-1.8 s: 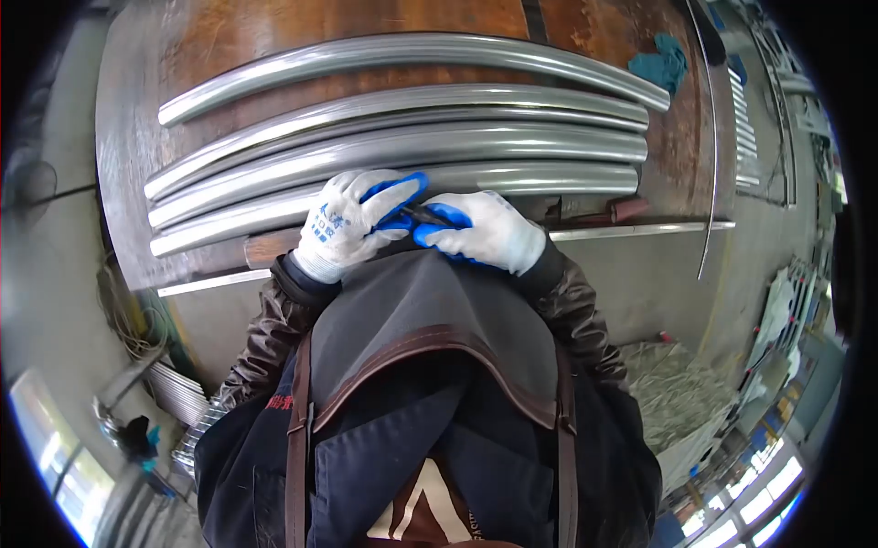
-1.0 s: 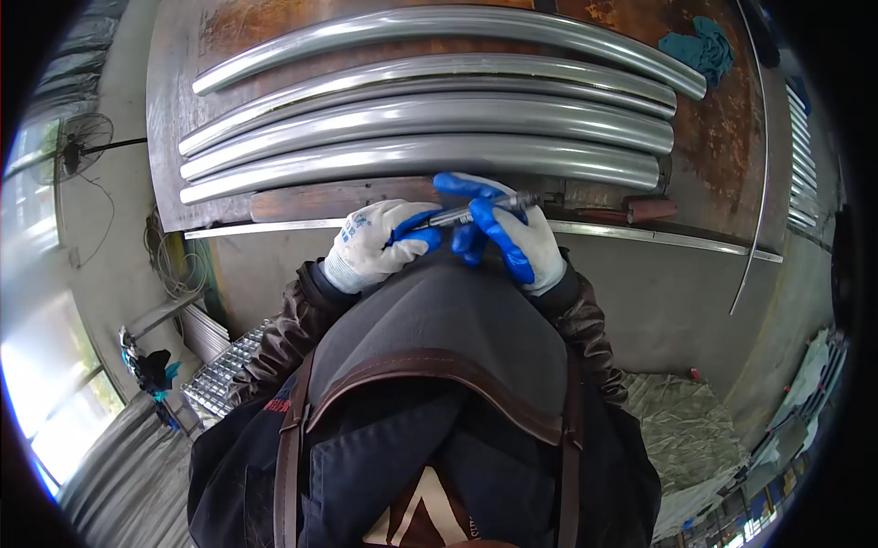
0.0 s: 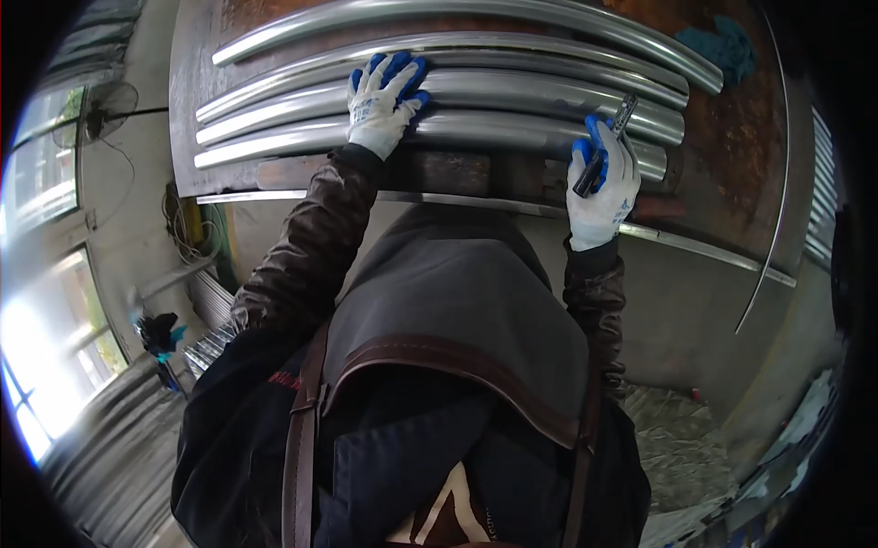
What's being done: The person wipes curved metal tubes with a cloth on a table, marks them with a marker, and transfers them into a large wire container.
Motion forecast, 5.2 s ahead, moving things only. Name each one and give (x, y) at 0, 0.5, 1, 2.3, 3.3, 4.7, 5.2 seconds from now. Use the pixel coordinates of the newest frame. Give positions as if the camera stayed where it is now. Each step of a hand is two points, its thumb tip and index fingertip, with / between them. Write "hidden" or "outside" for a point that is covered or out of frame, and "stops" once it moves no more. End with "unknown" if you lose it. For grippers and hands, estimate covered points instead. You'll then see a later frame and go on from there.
black marker pen: (606, 144) (503, 186) (325, 145) (354, 59) (293, 109) (276, 110) (298, 119)
left hand: (423, 99)/(411, 63) (464, 182)/(470, 107) (315, 172)/(319, 145) (282, 147)/(276, 130) (248, 129)/(278, 115) (231, 137)/(260, 108) (261, 146)/(299, 129)
right hand: (576, 147)/(592, 122) (501, 177)/(477, 155) (586, 113)/(590, 83) (336, 58)/(344, 42) (289, 100)/(289, 92) (312, 87)/(308, 89) (287, 120)/(287, 107)

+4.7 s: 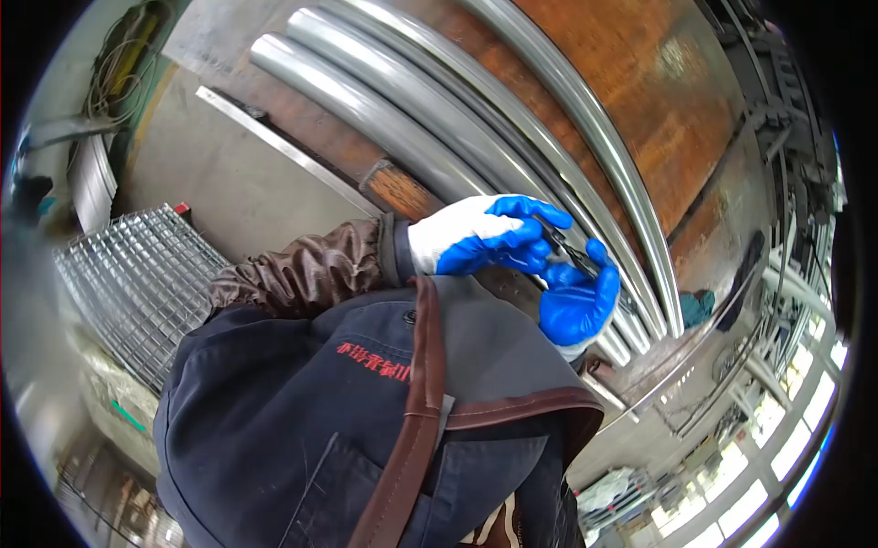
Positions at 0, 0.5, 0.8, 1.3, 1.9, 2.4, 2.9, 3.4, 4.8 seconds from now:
curved metal tube: (593, 121) (593, 121) (593, 121) (602, 151) (604, 146) (556, 152) (580, 145) (601, 120) (633, 99)
curved metal tube: (528, 130) (528, 130) (528, 130) (528, 130) (528, 130) (528, 130) (536, 155) (564, 131) (601, 104)
curved metal tube: (494, 153) (494, 153) (494, 153) (494, 153) (494, 153) (494, 153) (504, 179) (530, 153) (531, 102)
curved metal tube: (453, 175) (453, 175) (453, 175) (453, 175) (453, 175) (453, 175) (453, 175) (453, 175) (450, 210)
black marker pen: (583, 263) (585, 289) (655, 316) (664, 344) (692, 307) (683, 297) (669, 324) (689, 281) hidden
left hand: (536, 236)/(565, 224) (537, 269)/(545, 256) (556, 139)/(594, 104) (589, 71)/(578, 52) (617, 25)/(594, 7) (509, 59)/(506, 29) (511, 69)/(532, 34) (516, 75)/(540, 40) (440, 153)/(446, 105)
right hand: (610, 276)/(590, 246) (576, 276)/(576, 251) (655, 305)/(662, 286) (669, 336)/(674, 328) (693, 300)/(708, 293) (682, 290)/(694, 281) (671, 313)/(685, 305) (685, 276)/(699, 269) (700, 290)/(704, 288)

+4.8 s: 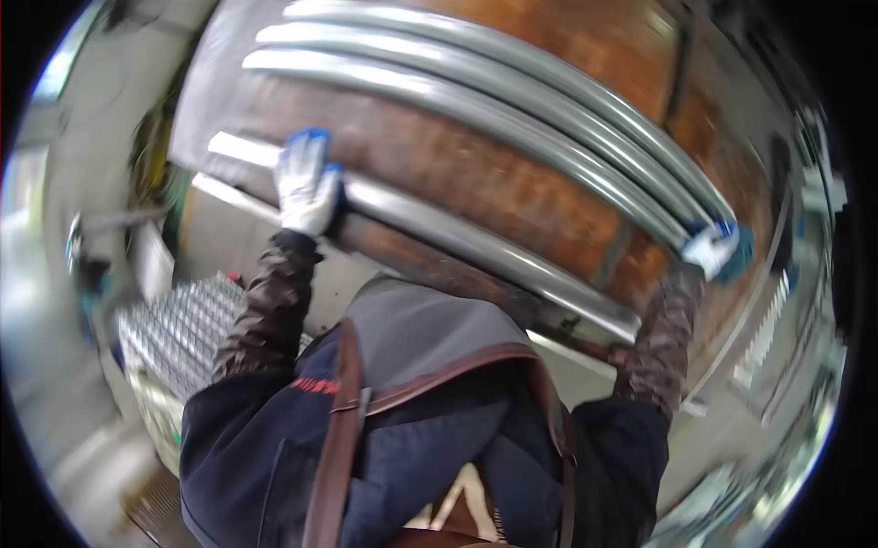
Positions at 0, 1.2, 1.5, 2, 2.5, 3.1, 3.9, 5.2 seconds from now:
curved metal tube: (501, 121) (501, 121) (501, 121) (501, 121) (517, 97) (521, 99) (530, 88) (527, 97)
curved metal tube: (432, 226) (406, 204) (417, 181) (476, 135) (504, 129) (513, 129) (524, 121) (516, 127)
black marker pen: hidden hidden hidden hidden (765, 286) (720, 236) (716, 231) (709, 225)
left hand: (336, 173)/(324, 136) (510, 260)/(532, 208) (489, 205)/(501, 159) (540, 201)/(558, 163) (572, 146)/(580, 107) (574, 130)/(582, 94) (576, 112)/(585, 79) (493, 92)/(501, 53)
right hand: (717, 225)/(723, 221) (727, 224)/(732, 217) (733, 215)/(736, 220) (732, 208)/(731, 208) (762, 273)/(777, 275) (734, 222)/(746, 218) (716, 223)/(735, 217) (710, 224)/(727, 212)

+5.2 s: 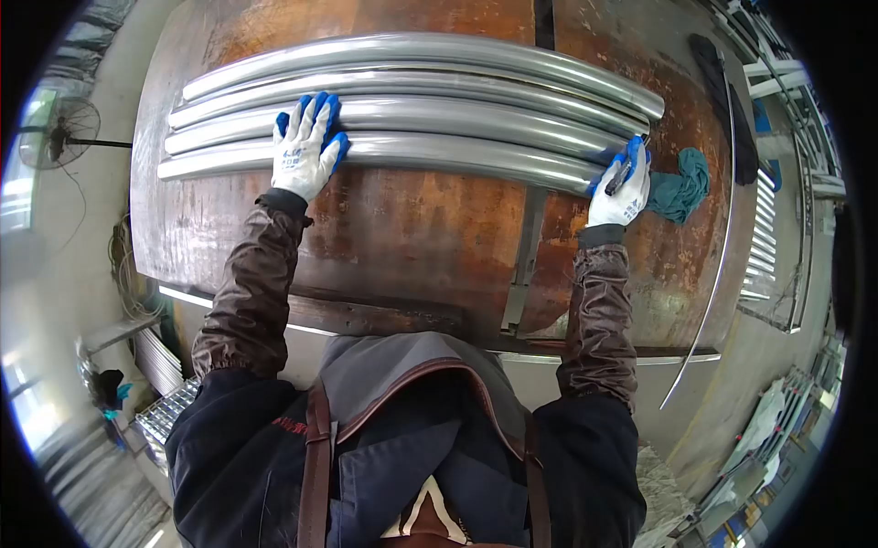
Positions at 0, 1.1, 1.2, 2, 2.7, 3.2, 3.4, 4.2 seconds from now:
curved metal tube: (418, 84) (418, 84) (418, 84) (418, 84) (401, 151) (377, 297) (439, 302) (704, 286)
curved metal tube: (412, 115) (431, 120) (430, 122) (359, 142) (398, 209) stops
curved metal tube: (403, 151) (398, 169) (398, 172) (371, 171) (398, 241) stops
black marker pen: (626, 166) (595, 174) (595, 175) (566, 175) (685, 224) (596, 499) (609, 515) (649, 500)
left hand: (341, 139)/(333, 100) (335, 146)/(329, 106) (336, 146)/(329, 106) (268, 147)/(249, 119) (230, 252)/(250, 233) (236, 271)/(267, 247) (379, 407)/(418, 349) (757, 437)/(775, 410)
right hand: (627, 163)/(641, 141) (588, 167)/(598, 146) (589, 168)/(599, 145) (561, 168)/(572, 140) (687, 218)/(689, 199) (593, 486)/(611, 475) (612, 506)/(624, 500) (656, 500)/(659, 497)

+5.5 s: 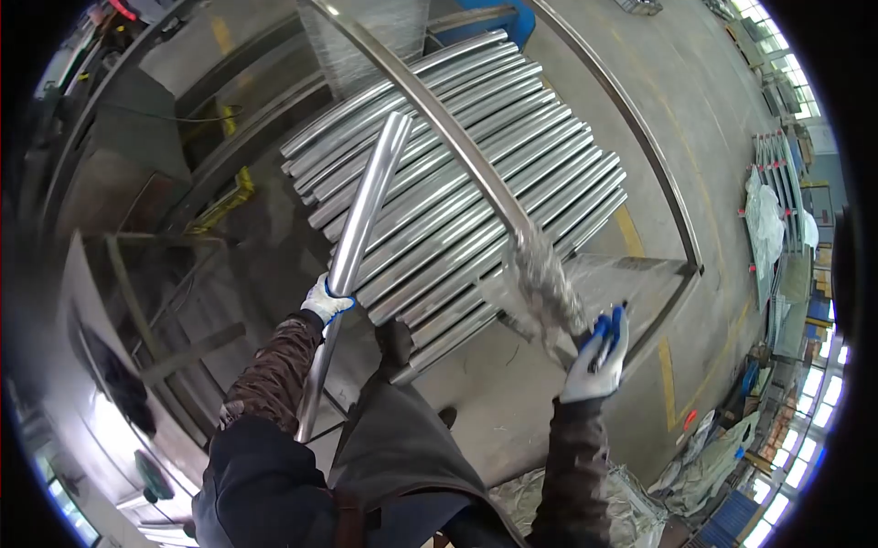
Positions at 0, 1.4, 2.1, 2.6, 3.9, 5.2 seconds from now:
curved metal tube: (133, 497) (133, 497) (133, 497) (133, 497) (132, 476) (174, 494)
curved metal tube: (346, 267) (442, 356) hidden hidden hidden hidden
curved metal tube: (160, 504) (160, 504) (160, 504) (160, 504) (160, 504) (171, 519)
black marker pen: (606, 340) (598, 323) (368, 540) (247, 506) stops
teal cloth: (152, 477) (152, 477) (152, 477) (152, 477) (152, 477) (159, 498)
left hand: (350, 303)/(332, 274) (414, 383)/(402, 365) outside/(370, 546) outside outside (144, 520)/(135, 515)
right hand: (603, 334)/(619, 311) (592, 311)/(608, 293) (365, 544)/(345, 546) (276, 517)/(253, 513) (152, 471)/(146, 462) (156, 510)/(151, 496)

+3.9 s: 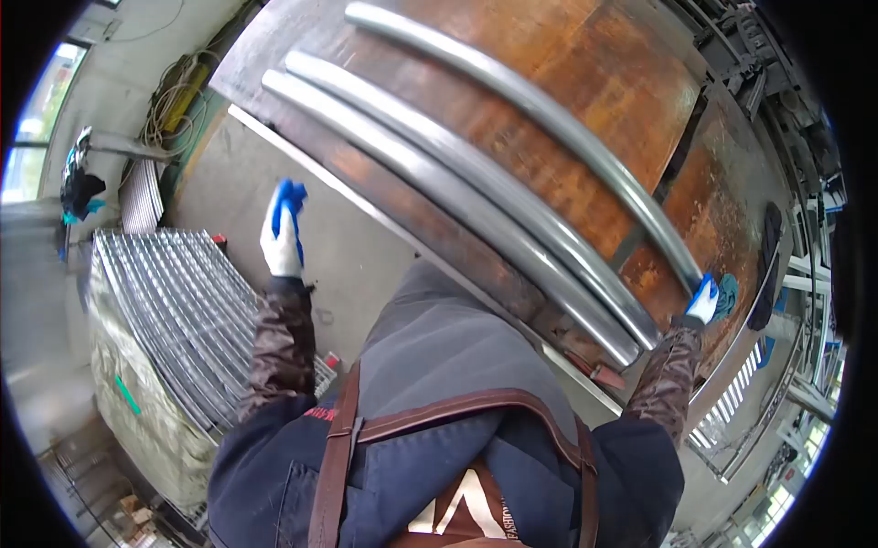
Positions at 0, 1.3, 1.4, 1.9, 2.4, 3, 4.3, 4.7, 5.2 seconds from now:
curved metal tube: (562, 123) (513, 198) (513, 194) (450, 103) (425, 93) (484, 83) (596, 103) (613, 104) (599, 94)
curved metal tube: (494, 178) (514, 215) (513, 211) (431, 125) (399, 102) (449, 93) (589, 119) (604, 124) (588, 110)
teal cloth: (724, 296) (722, 321) (714, 333) (495, 144) (326, 63) (442, 75) (658, 206) (706, 294) (722, 293)
left hand: (289, 208)/(285, 186) (394, 92)/(403, 63) (394, 90)/(404, 59) (408, 86)/(404, 55) (281, 68)/(279, 46) (356, 23)/(365, 4) (476, 34)/(483, 8) (497, 10)/outside (509, 3)/outside
right hand: (701, 279)/(713, 278) (730, 334)/(734, 324) (714, 336)/(720, 321) (469, 154)/(483, 105) (308, 74)/(310, 56) (412, 70)/(424, 48) (685, 205)/(700, 190) (732, 279)/(743, 275) (713, 222)/(712, 219)

